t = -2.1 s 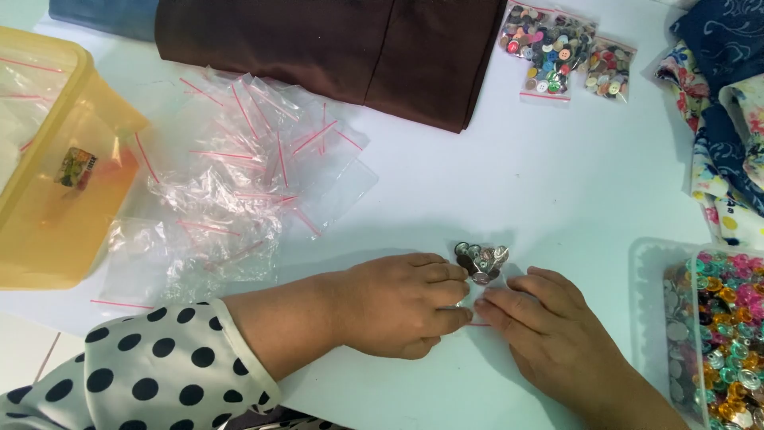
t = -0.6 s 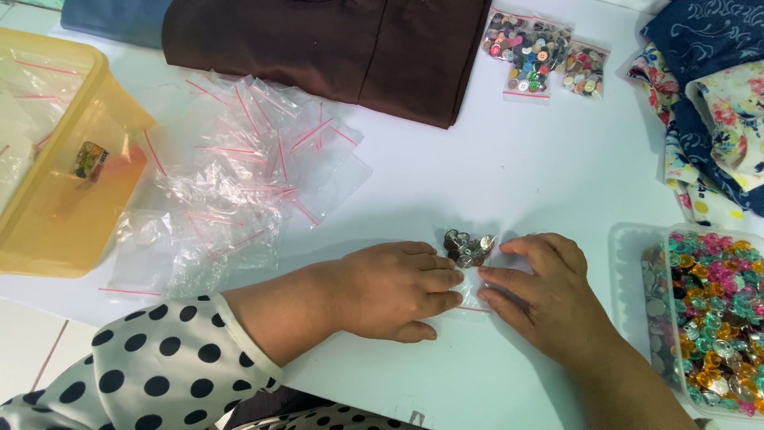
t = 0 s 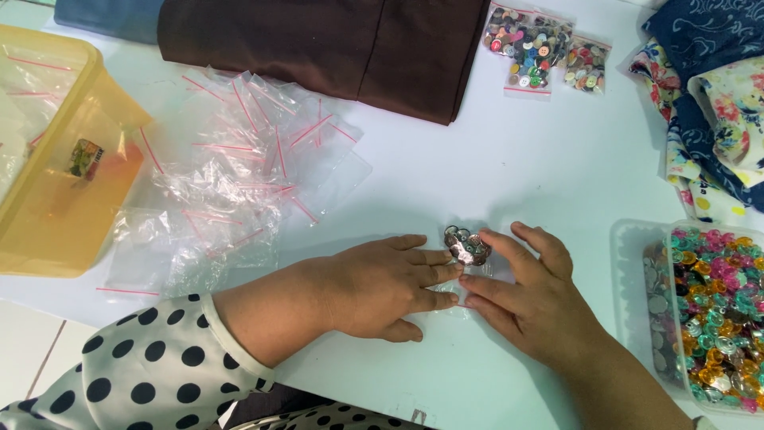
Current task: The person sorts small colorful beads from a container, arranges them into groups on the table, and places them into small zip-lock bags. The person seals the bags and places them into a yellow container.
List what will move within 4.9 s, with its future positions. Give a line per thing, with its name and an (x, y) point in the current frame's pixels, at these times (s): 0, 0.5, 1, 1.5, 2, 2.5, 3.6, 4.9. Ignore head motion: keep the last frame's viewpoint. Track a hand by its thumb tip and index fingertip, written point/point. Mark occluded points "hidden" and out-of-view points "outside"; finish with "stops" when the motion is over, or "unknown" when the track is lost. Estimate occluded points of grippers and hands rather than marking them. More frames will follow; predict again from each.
zip-lock bag of silver buttons: (464, 260) (464, 260) (463, 257) (465, 255) (465, 257) (467, 271) (464, 269) (448, 342)
left hand: (413, 337)/(454, 299) (414, 315)/(436, 295) (421, 307)/(428, 283) (435, 273)/(424, 287) (422, 264)/(425, 282) (421, 325)/(440, 304) (414, 330)/(436, 308) outside/(450, 388)
right hand: (468, 298)/(464, 282) (485, 299)/(482, 276) (493, 288)/(497, 274) (475, 295)/(479, 291) (481, 292)/(488, 296) (488, 303)/(489, 294) (482, 297)/(481, 289) (477, 383)/(477, 353)

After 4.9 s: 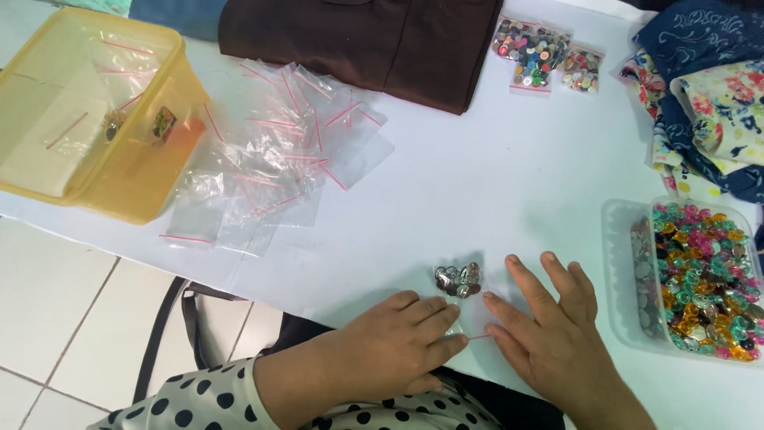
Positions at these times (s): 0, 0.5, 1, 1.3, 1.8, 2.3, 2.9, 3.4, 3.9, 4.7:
zip-lock bag of silver buttons: (462, 295) (460, 286) (460, 290) (449, 287) (454, 311) (428, 328) (345, 258) (73, 68) (94, 94) (124, 130)
left hand: (438, 383)/(462, 334) (436, 367)/(453, 326) (432, 363)/(452, 332) (429, 354)/(450, 330) (423, 342)/(418, 351) (409, 372)/(423, 358) (224, 271)/(243, 256) outside/(8, 40) (92, 91)/(74, 81) (378, 314)/(374, 281)
right hand: (486, 328)/(487, 302) (446, 372)/(470, 293) (448, 371)/(486, 292) (430, 389)/(456, 306) (475, 342)/(471, 319) unknown

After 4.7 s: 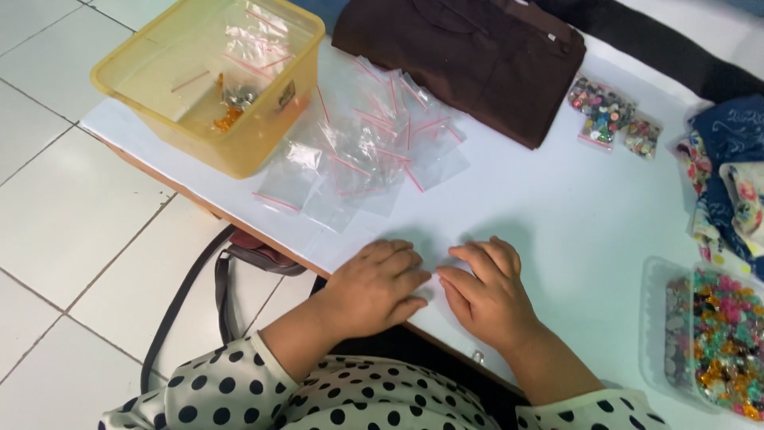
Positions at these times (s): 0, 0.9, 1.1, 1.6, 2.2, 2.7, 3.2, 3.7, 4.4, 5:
clear tub of colorful beads: (719, 340) (719, 340) (719, 340) (719, 340) (719, 340) (719, 340) (719, 340) (706, 349) (685, 378) (701, 383)
left hand: (425, 305)/(425, 276) (427, 305)/(425, 281) (426, 306)/(424, 281) (469, 316)/(464, 283) (468, 324)/(474, 287) (469, 325)/(476, 292) (505, 390)/(535, 357) outside/(693, 369) outside/(654, 419) outside/(653, 425)
right hand: (446, 277)/(441, 276) (443, 293)/(433, 288) (440, 297)/(432, 288) (470, 288)/(477, 298) (476, 292)/(492, 300) (483, 308)/(496, 310) outside outside outside outside

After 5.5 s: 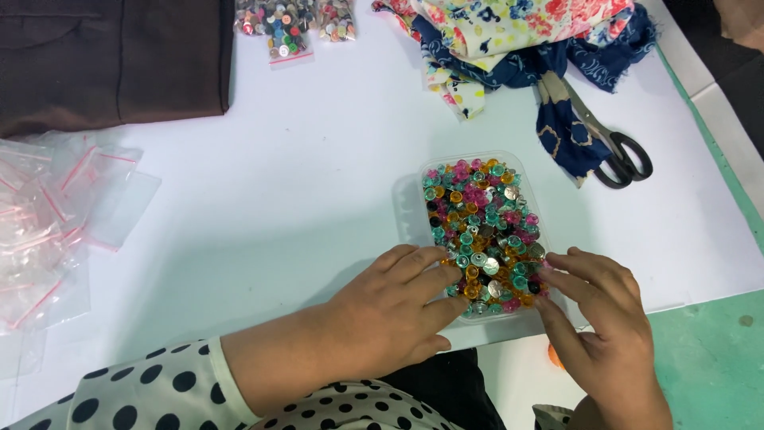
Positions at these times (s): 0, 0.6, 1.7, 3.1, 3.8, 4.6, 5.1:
clear tub of colorful beads: (483, 236) (480, 231) (480, 231) (480, 231) (480, 231) (487, 235) (499, 224)
left hand: (446, 344)/(462, 302) (455, 282)/(467, 258) (453, 257)/(468, 237) (245, 217)/(253, 211) (284, 261)/(283, 246) (436, 294)/(437, 186) (470, 298)/(461, 191)
right hand: (540, 297)/(543, 270) (515, 278)/(516, 261) (510, 272)/(513, 260) (280, 261)/(255, 265) (286, 261)/(270, 247) (547, 277)/(578, 229) (557, 261)/(578, 212)

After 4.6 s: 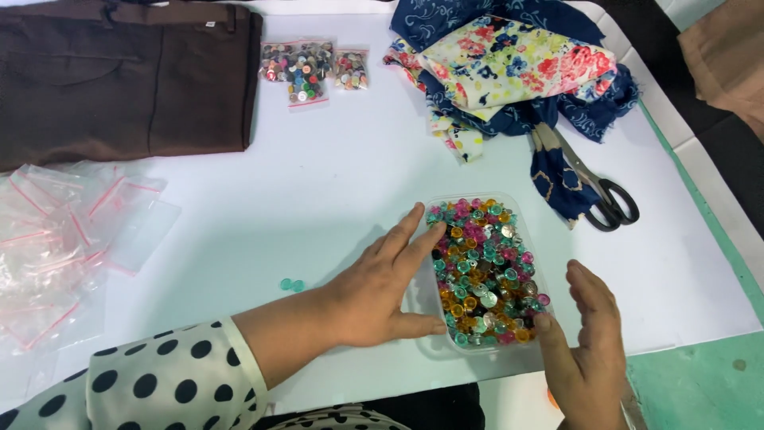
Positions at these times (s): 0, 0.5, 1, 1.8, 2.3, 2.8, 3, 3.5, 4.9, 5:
clear tub of colorful beads: (486, 272) (498, 262) stops
teal bead: hidden hidden hidden hidden (321, 276) (270, 262) (285, 275) (291, 281) hidden hidden
left hand: (438, 328)/(439, 225) (470, 333)/(461, 230) (484, 242)/(500, 231) (484, 244)/(495, 233) (322, 284)/(320, 271) (268, 267)/(271, 256) (284, 284)/(286, 271) (293, 300)/(297, 269) (294, 293)/(293, 271) (312, 295)/(312, 273)
right hand: (543, 315)/(571, 269) (552, 299)/(570, 253) (521, 263)/(518, 246) (524, 256)/(521, 244) (380, 350)/(372, 338) (303, 259)/(288, 257) (327, 261)/(305, 250) (315, 283)/(292, 268) (313, 299)/(312, 276) (346, 306)/(342, 281)

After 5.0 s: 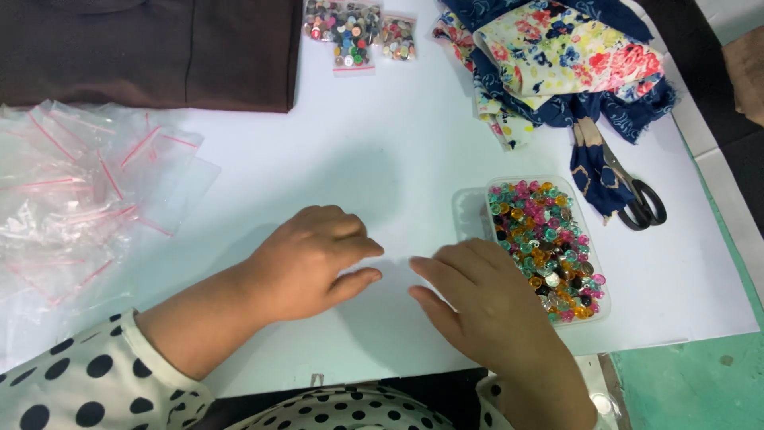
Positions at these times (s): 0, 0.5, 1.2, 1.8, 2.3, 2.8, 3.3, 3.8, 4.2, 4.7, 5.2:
teal bead: hidden hidden hidden (375, 245) (318, 228) (319, 250) (321, 260) (317, 260) (322, 259) (325, 262) (329, 266)
left hand: (380, 272)/(379, 251) (505, 281)/(500, 281) (512, 268)/(513, 273) (368, 247)/(376, 241) (315, 233)/(321, 229) (323, 256)/(320, 248) (336, 270)/(331, 245) (330, 278)/(329, 248) (325, 270)/(330, 250) (372, 284)/(379, 270) (490, 298)/(500, 286)
right hand: (419, 286)/(419, 261) (608, 273)/(597, 252) (576, 265)/(565, 249) (439, 286)/(423, 288) (376, 229)/(366, 229) (378, 253)/(366, 238) (377, 256)/(366, 242) (376, 257)/(364, 247) (375, 257)/(365, 248) (387, 305)/(383, 274) (572, 273)/(578, 256)

